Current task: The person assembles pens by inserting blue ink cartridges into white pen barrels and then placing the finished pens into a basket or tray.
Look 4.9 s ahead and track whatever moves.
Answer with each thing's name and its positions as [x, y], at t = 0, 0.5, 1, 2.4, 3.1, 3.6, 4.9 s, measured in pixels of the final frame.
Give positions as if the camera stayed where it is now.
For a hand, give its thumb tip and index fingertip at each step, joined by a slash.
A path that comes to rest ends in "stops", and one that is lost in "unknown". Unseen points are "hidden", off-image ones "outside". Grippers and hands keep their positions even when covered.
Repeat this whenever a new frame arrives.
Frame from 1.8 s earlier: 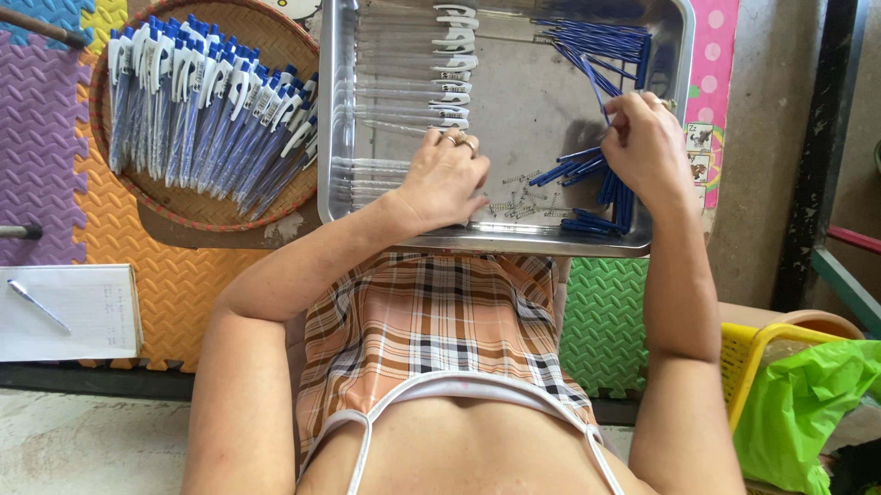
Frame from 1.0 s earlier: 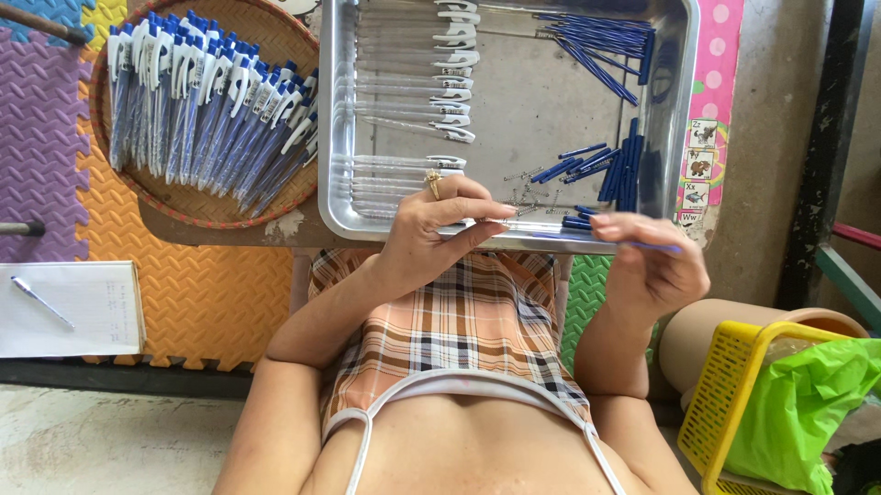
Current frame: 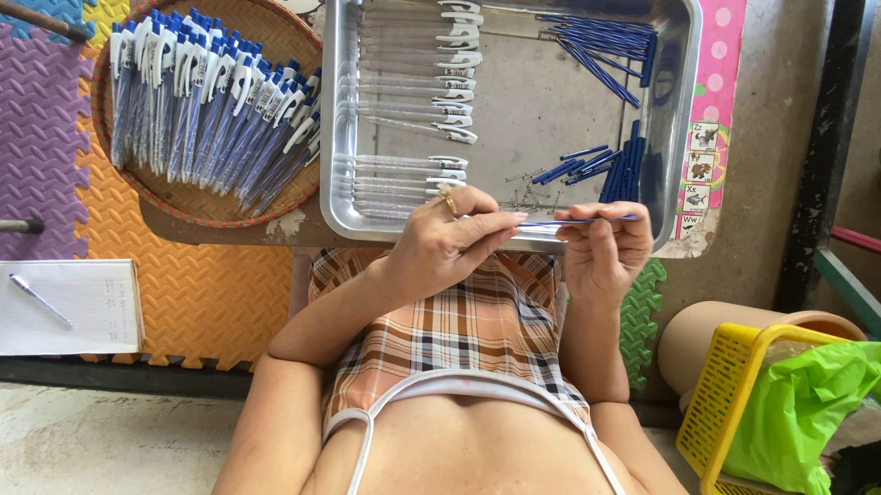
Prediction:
blue ink cartridge: [567, 221] [580, 188] [602, 189] [591, 198] [560, 205] hidden hidden
clear pen barrel with white clip: hidden [423, 214] [423, 214] [419, 208] [450, 212] [464, 220] [492, 219]
left hand: [509, 229]/[521, 221] [470, 188]/[480, 156] [414, 166]/[420, 147] [420, 206]/[422, 194] [454, 216]/[468, 209] [464, 230]/[470, 204] [502, 233]/[506, 206]
right hand: [602, 223]/[608, 214] [592, 190]/[591, 170] [620, 191]/[621, 170] [614, 195]/[614, 176] [579, 205]/[584, 194] [498, 205]/[498, 162] [538, 225]/[543, 213]

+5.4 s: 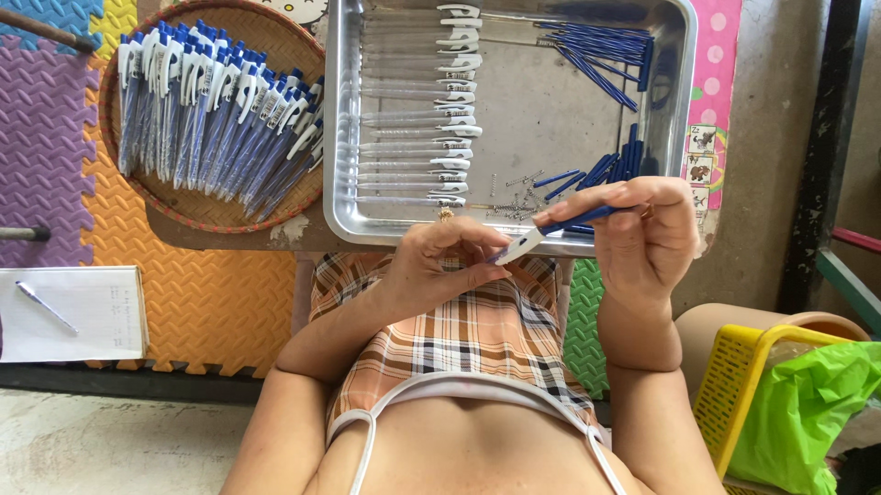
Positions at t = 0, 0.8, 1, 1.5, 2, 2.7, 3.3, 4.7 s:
clear pen barrel with white clip: [501, 258] [508, 256] [512, 257] [508, 259] [518, 232] [499, 254] [326, 231] hidden
blue pen plunger: [575, 220] [567, 208] [568, 206] [562, 209] [557, 194] [555, 238] hidden hidden
left hand: [505, 274]/[508, 241] [496, 283]/[514, 245] [499, 285]/[516, 249] [502, 285]/[517, 247] [504, 260]/[511, 220] [482, 259]/[480, 248] [357, 215]/[351, 202] [505, 163]/[502, 168]
right hand: [631, 216]/[622, 203] [565, 214]/[547, 198] [571, 218]/[541, 189] [559, 236]/[528, 190] [495, 242]/[501, 178] [562, 242]/[516, 247] [543, 217]/[550, 165] [669, 168]/[669, 130]

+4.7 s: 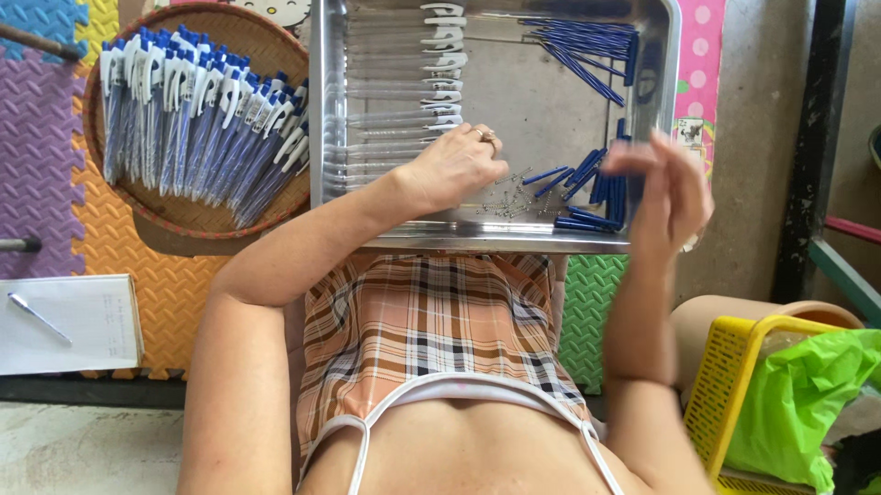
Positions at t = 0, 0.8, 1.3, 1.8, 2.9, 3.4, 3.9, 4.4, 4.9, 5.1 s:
blue ink cartridge: hidden [596, 73] [587, 198] [541, 227] [570, 195] [534, 217] hidden hidden hidden hidden
clear pen barrel with white clip: hidden hidden [399, 200] [399, 200] [424, 208] [433, 216] [451, 232] [437, 223] stops
blue pen plunger: hidden hidden hidden hidden [545, 183] [545, 183] [545, 183] [546, 185] [558, 181] [559, 197]
left hand: [493, 168]/[490, 174] [456, 212]/[449, 201] [448, 227]/[447, 211] [449, 238]/[448, 222] [423, 211]/[417, 203] [439, 221]/[438, 212] [454, 251]/[457, 215] [437, 238]/[441, 205] [437, 238]/[440, 204] [443, 243]/[444, 205]
right hand: [652, 172]/[651, 135] [621, 96]/[621, 92] [617, 204]/[599, 193] [579, 230]/[575, 220] [603, 205]/[595, 185] [559, 222]/[551, 210] [462, 230]/[459, 192] [553, 191]/[556, 182] [551, 198]/[563, 131] [547, 213]/[548, 173]

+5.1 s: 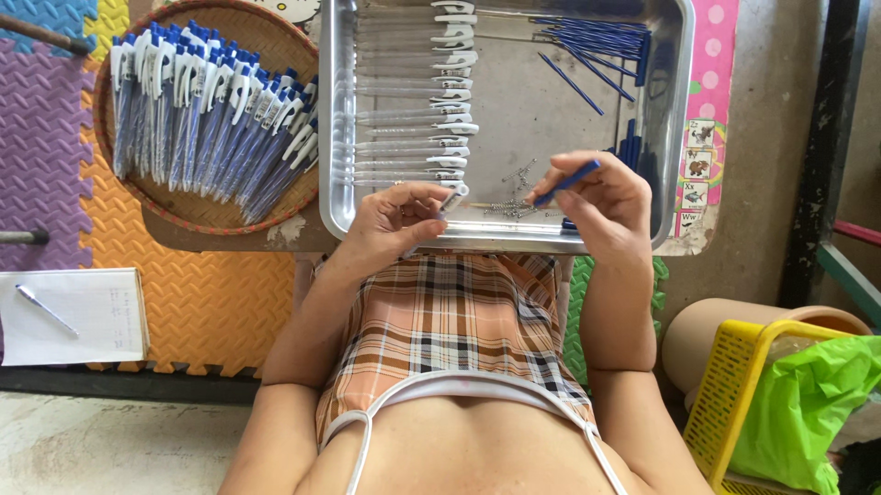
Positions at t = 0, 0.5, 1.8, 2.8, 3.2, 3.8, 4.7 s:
clear pen barrel with white clip: [443, 210] [464, 247] [479, 237] [499, 251] [503, 253] [505, 227] [490, 240]
blue pen plunger: [566, 183] [546, 211] [538, 202] [546, 203] [555, 207] [539, 195] [536, 213]
left hand: [447, 230]/[448, 191] [478, 265]/[478, 231] [484, 257]/[490, 221] [492, 282]/[510, 248] [492, 282]/[512, 247] [497, 255]/[506, 215] [486, 255]/[496, 246]
right hand: [554, 199]/[555, 158] [560, 217]/[564, 187] [531, 211]/[517, 206] [555, 222]/[519, 185] [570, 212]/[529, 195] [484, 237]/[484, 189] [540, 214]/[492, 234]

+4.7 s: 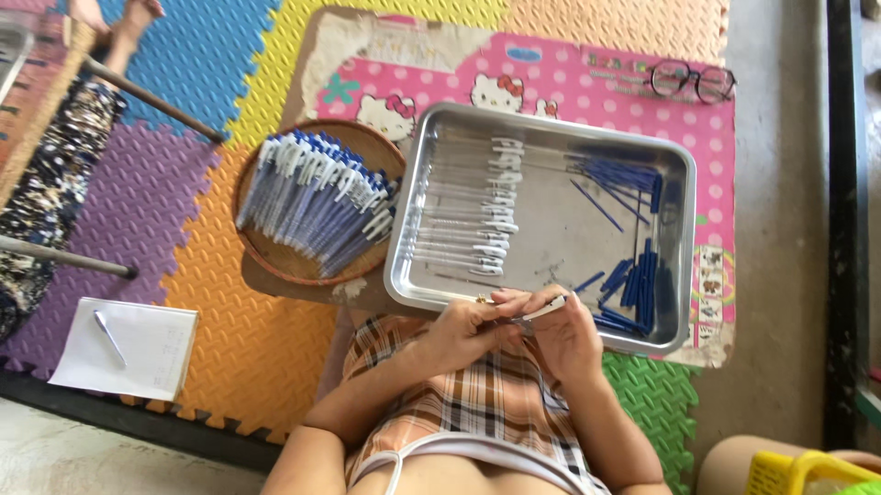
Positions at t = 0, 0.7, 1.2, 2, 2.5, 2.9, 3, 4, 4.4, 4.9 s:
clear pen barrel with white clip: [524, 316] [435, 275] [368, 243] hidden hidden hidden hidden hidden hidden hidden
blue ink cartridge: [596, 206] [596, 206] [596, 206] [596, 206] [596, 206] [596, 206] [602, 197] [600, 309] [575, 317] [549, 313]
left hand: [521, 326]/[530, 321] [446, 278]/[456, 271] [371, 254]/[371, 246] [407, 239]/[409, 230] [549, 281]/[549, 263] [560, 276]/[562, 267] [564, 274]/[566, 267] [498, 301]/[496, 280] [504, 309]/[499, 284] [510, 311]/[507, 289]
right hand: [569, 298]/[527, 310] [566, 279]/[578, 232] [567, 268]/[581, 231] [630, 278]/[635, 254] [664, 274]/[661, 262] [625, 229]/[624, 217] [617, 218]/[619, 205] [617, 310]/[613, 297] [598, 321]/[610, 318] [573, 317]/[583, 312]

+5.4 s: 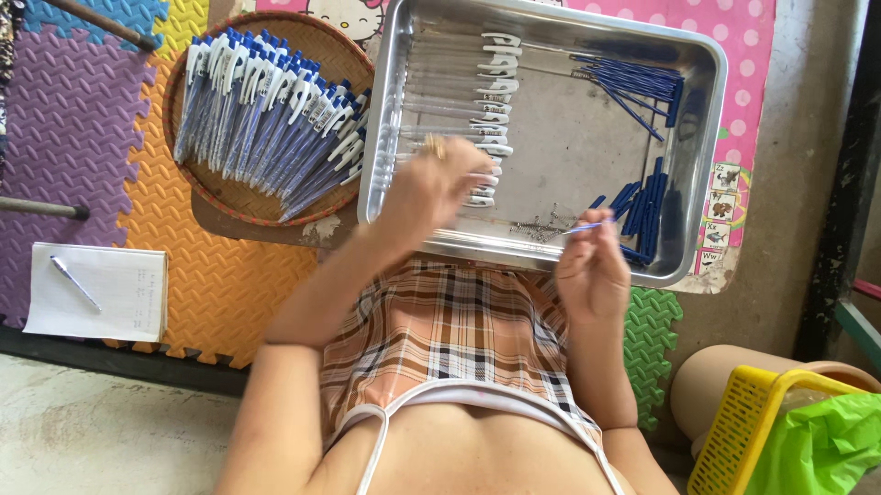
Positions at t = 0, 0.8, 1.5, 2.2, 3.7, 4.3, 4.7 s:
blue ink cartridge: [586, 227] [617, 222] hidden hidden hidden hidden hidden
clear pen barrel with white clip: hidden [494, 188] [486, 233] [476, 229] [514, 260] [523, 263] [525, 257]
blue pen plunger: [593, 205] [593, 205] [593, 205] [592, 214] [598, 240] [573, 235] [578, 223]
left hand: [484, 184]/[488, 171] [485, 187]/[500, 183] [467, 252]/[484, 226] [468, 245]/[479, 211] [505, 272]/[519, 247] [506, 288]/[521, 257] [510, 274]/[525, 246]
right hand: [601, 235]/[602, 218] [642, 236]/[651, 227] [523, 220]/[540, 178] [609, 224]/[615, 214] [645, 241]/[640, 230] [586, 228]/[581, 220] [575, 217]/[566, 214]

